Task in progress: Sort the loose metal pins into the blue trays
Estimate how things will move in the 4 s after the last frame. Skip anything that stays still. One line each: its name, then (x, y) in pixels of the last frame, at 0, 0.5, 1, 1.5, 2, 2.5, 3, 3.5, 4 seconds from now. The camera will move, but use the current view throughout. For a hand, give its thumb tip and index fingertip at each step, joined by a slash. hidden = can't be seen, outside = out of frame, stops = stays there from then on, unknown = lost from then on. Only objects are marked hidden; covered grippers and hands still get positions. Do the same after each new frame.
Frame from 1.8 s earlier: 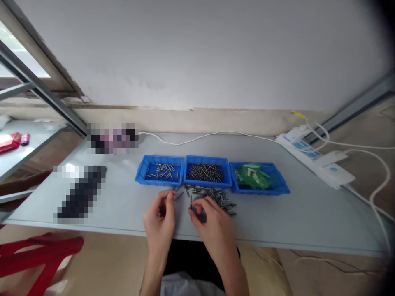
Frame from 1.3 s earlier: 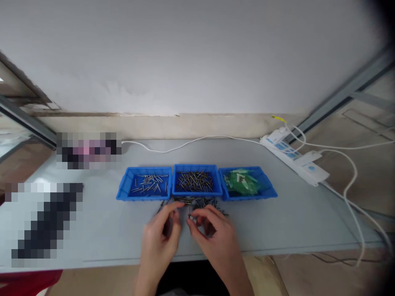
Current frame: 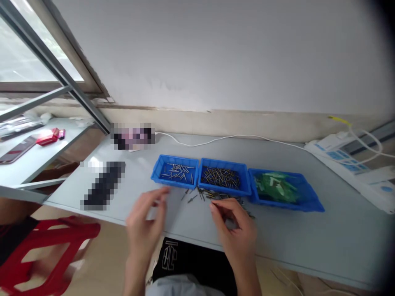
dark metal pin: (210, 203) (205, 200) (207, 198) (221, 202) (211, 205) (214, 207) (214, 205) (232, 176) hidden
left hand: (162, 198)/(167, 191) (115, 190)/(105, 177) (143, 187)/(149, 184) (217, 207)/(225, 199) (210, 207)/(214, 207) (211, 206)/(218, 209) (211, 207)/(218, 209) (205, 198)/(207, 204) (205, 206)/(205, 212)
right hand: (214, 205)/(211, 206) (209, 203)/(208, 205) (212, 200)/(210, 202) (227, 203)/(226, 202) (214, 207)/(214, 201) (217, 208)/(215, 203) (219, 208)/(215, 204) (236, 183)/(232, 176) (244, 220)/(239, 215)

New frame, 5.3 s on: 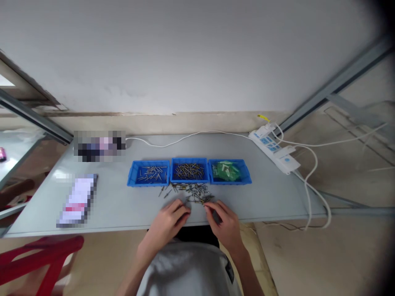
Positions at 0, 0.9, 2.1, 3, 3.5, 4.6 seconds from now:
silver metal pin: hidden (183, 196) (186, 199) (153, 177) hidden hidden
left hand: (188, 213)/(191, 214) (180, 199)/(179, 189) (185, 201)/(184, 203) (152, 181)/(152, 180) (175, 205)/(181, 201) (183, 200)/(186, 201)
right hand: (208, 207)/(204, 206) (188, 203)/(183, 198) (187, 202)/(182, 203) (188, 201)/(184, 199) (188, 201)/(186, 203) (185, 201)/(182, 199)

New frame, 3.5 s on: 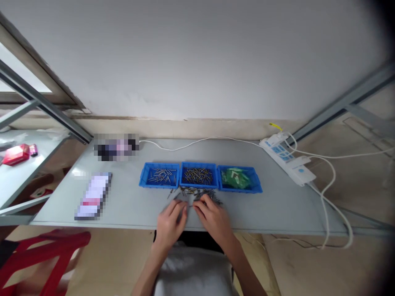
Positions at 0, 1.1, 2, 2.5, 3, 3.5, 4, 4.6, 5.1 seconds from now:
dark metal pin: (191, 206) (191, 204) (195, 200) (193, 202) (190, 201) (182, 208) (187, 206) (193, 207) (189, 207)
left hand: (183, 209)/(189, 206) (191, 204)/(194, 206) (172, 197)/(176, 199) (170, 201)/(169, 197) (176, 204)/(175, 203) (179, 212)/(180, 209) (185, 209)/(185, 207) stops
right hand: (196, 206)/(193, 207) (194, 206)/(191, 203) (199, 205)/(194, 204) (197, 205)/(191, 205) (194, 206)/(188, 206) (187, 209)/(183, 209) (189, 208)/(186, 209) stops

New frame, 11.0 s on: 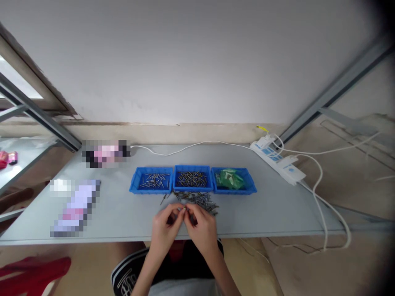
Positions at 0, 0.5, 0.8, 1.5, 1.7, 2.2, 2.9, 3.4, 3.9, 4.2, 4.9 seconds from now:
dark metal pin: (185, 207) (185, 207) (181, 206) (183, 206) (184, 206) (192, 195) hidden hidden hidden hidden hidden
thin metal pin: hidden hidden hidden hidden hidden hidden hidden hidden (167, 181) (196, 204) (194, 203)
left hand: (183, 210)/(184, 211) (183, 210)/(184, 212) (181, 209)/(182, 211) (180, 210)/(182, 210) (180, 211)/(182, 210) (177, 211)/(180, 209) (145, 179)/(146, 178) (156, 183)/(153, 183) (165, 185)/(166, 187) (195, 212)/(196, 212) (193, 209)/(195, 209)
right hand: (189, 210)/(184, 210) (189, 210)/(183, 209) (187, 211)/(182, 208) (188, 210)/(185, 211) (188, 209)/(185, 209) (193, 198)/(192, 198) (203, 204)/(199, 201) (204, 204)/(200, 202) (204, 205)/(199, 202) (202, 207)/(197, 204) (198, 209)/(193, 203)

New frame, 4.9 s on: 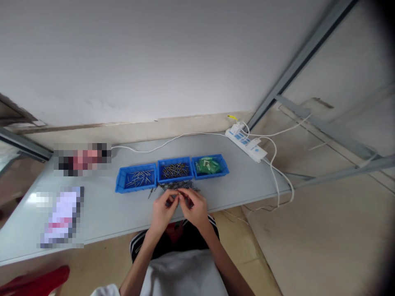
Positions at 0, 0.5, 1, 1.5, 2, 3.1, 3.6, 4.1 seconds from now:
thin metal pin: (178, 192) (177, 191) (175, 191) (173, 191) (178, 179) hidden hidden hidden
left hand: (178, 197)/(180, 196) (177, 193)/(176, 193) (175, 193)/(176, 192) (174, 193)/(175, 193) (166, 193)/(167, 192) (133, 178)/(135, 180) (172, 197)/(173, 197) (173, 188)/(171, 190)
right hand: (182, 195)/(178, 191) (180, 195)/(176, 190) (177, 193)/(175, 192) (176, 192)/(175, 192) (179, 180)/(179, 179) (179, 189)/(175, 187) stops

